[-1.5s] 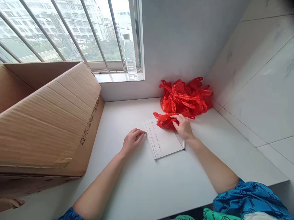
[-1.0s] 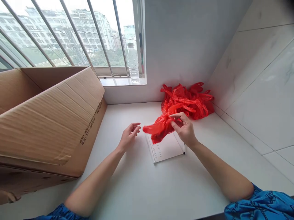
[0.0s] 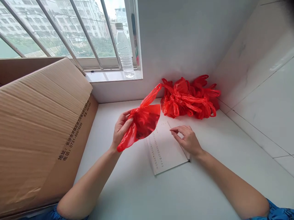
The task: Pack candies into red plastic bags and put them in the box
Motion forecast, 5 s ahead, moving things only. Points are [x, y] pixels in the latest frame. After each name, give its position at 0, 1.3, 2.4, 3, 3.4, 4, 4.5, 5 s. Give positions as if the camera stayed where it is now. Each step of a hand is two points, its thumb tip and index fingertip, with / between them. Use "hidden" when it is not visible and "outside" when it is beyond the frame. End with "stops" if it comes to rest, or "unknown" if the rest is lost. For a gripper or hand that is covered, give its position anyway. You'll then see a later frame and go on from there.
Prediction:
knotted red plastic bag: [143, 122] [135, 123] [138, 123] [137, 123] [136, 124] [134, 122] [158, 135] [165, 128]
left hand: [134, 118]/[134, 112] [130, 120]/[131, 118] [131, 120]/[132, 117] [131, 120]/[132, 118] [131, 119]/[131, 117] [127, 116]/[132, 116] [147, 127]/[149, 128] [149, 127]/[155, 126]
right hand: [173, 133]/[171, 133] [163, 138]/[160, 134] [166, 159]/[172, 157] [167, 163]/[173, 157] [165, 160]/[172, 157] [162, 148]/[164, 148] [168, 142]/[162, 136] [173, 133]/[171, 129]

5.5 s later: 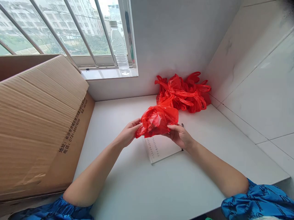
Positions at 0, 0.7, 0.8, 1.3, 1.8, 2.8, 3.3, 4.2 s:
knotted red plastic bag: [157, 122] [156, 126] [157, 126] [161, 130] [156, 126] [148, 141] [155, 132] [151, 136]
left hand: [145, 123]/[149, 121] [150, 132]/[151, 127] [152, 134]/[156, 130] [147, 123]/[144, 117] [144, 119]/[148, 121] [136, 115]/[141, 121] [143, 124]/[140, 131] [153, 133]/[155, 120]
right hand: [167, 125]/[163, 122] [162, 129]/[162, 131] [164, 126]/[160, 127] [167, 125]/[163, 121] [161, 132]/[160, 120] [157, 138]/[154, 139] [164, 131]/[161, 124] [151, 140]/[151, 123]

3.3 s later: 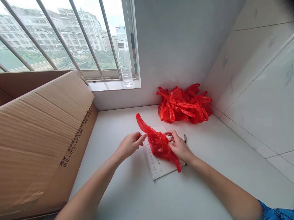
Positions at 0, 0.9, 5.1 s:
left hand: [147, 135]/[143, 143] [157, 145]/[159, 131] unknown
right hand: [168, 142]/[165, 135] [154, 152]/[154, 134] [176, 136]/[174, 142]

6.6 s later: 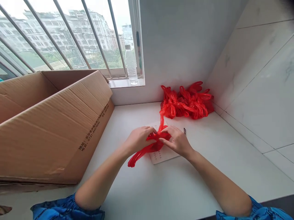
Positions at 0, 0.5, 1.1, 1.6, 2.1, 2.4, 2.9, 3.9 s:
red plastic bag with loose handles: [154, 142] [154, 134] [155, 138] [156, 136] [156, 126] [154, 132] [154, 138] [157, 135]
left hand: [156, 140]/[156, 137] [136, 123]/[137, 123] [152, 134]/[154, 135] [156, 140]/[157, 127] [138, 118]/[138, 117] [141, 128]/[144, 132] [140, 135]/[138, 141] [151, 145]/[154, 133]
right hand: [161, 137]/[162, 135] [175, 128]/[173, 128] [164, 133]/[164, 135] [165, 134]/[166, 128] [183, 121]/[182, 119] [175, 133]/[173, 130] [165, 140]/[165, 142] [161, 141]/[156, 140]

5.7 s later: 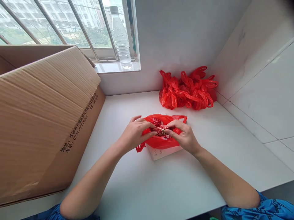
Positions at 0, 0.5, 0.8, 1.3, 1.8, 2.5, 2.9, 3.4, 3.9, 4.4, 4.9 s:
dark red candy packet with gold lettering: [162, 133] [164, 135] [165, 133] [161, 125] [154, 121] [166, 130] [158, 136] stops
left hand: [156, 133]/[154, 132] [158, 132]/[155, 135] [157, 127]/[159, 130] [157, 128]/[153, 136] [150, 123]/[152, 127] [156, 130]/[151, 136] [145, 129]/[153, 118] [149, 127]/[154, 119] [149, 125]/[153, 119] [151, 126]/[156, 116] [158, 126]/[159, 123]
right hand: [166, 131]/[165, 130] [169, 126]/[169, 133] [171, 123]/[174, 134] [166, 130]/[163, 124] [171, 126]/[166, 121] [169, 126]/[167, 125] [164, 135]/[160, 129] [166, 129]/[162, 124] [167, 125]/[168, 122] [167, 125]/[166, 124] [170, 122]/[168, 121]

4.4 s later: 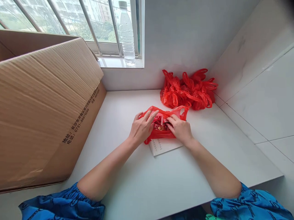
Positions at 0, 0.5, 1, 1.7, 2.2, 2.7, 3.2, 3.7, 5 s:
small red and white candy packet: [164, 121] [170, 118] [166, 124] [168, 125] [169, 122] [168, 118] [170, 124] stops
left hand: [152, 122]/[157, 113] [160, 122]/[161, 119] [160, 118]/[158, 111] [164, 122]/[162, 115] [165, 124]/[163, 114] [162, 121]/[161, 109] [164, 122]/[161, 111] [166, 123]/[162, 113] [164, 122]/[164, 115]
right hand: [168, 122]/[166, 121] [172, 118]/[170, 118] [167, 126]/[169, 133] [164, 130]/[166, 135] [165, 128]/[168, 132] [166, 127]/[168, 117] [168, 124]/[169, 128] [168, 124]/[170, 132] [170, 122]/[169, 131]

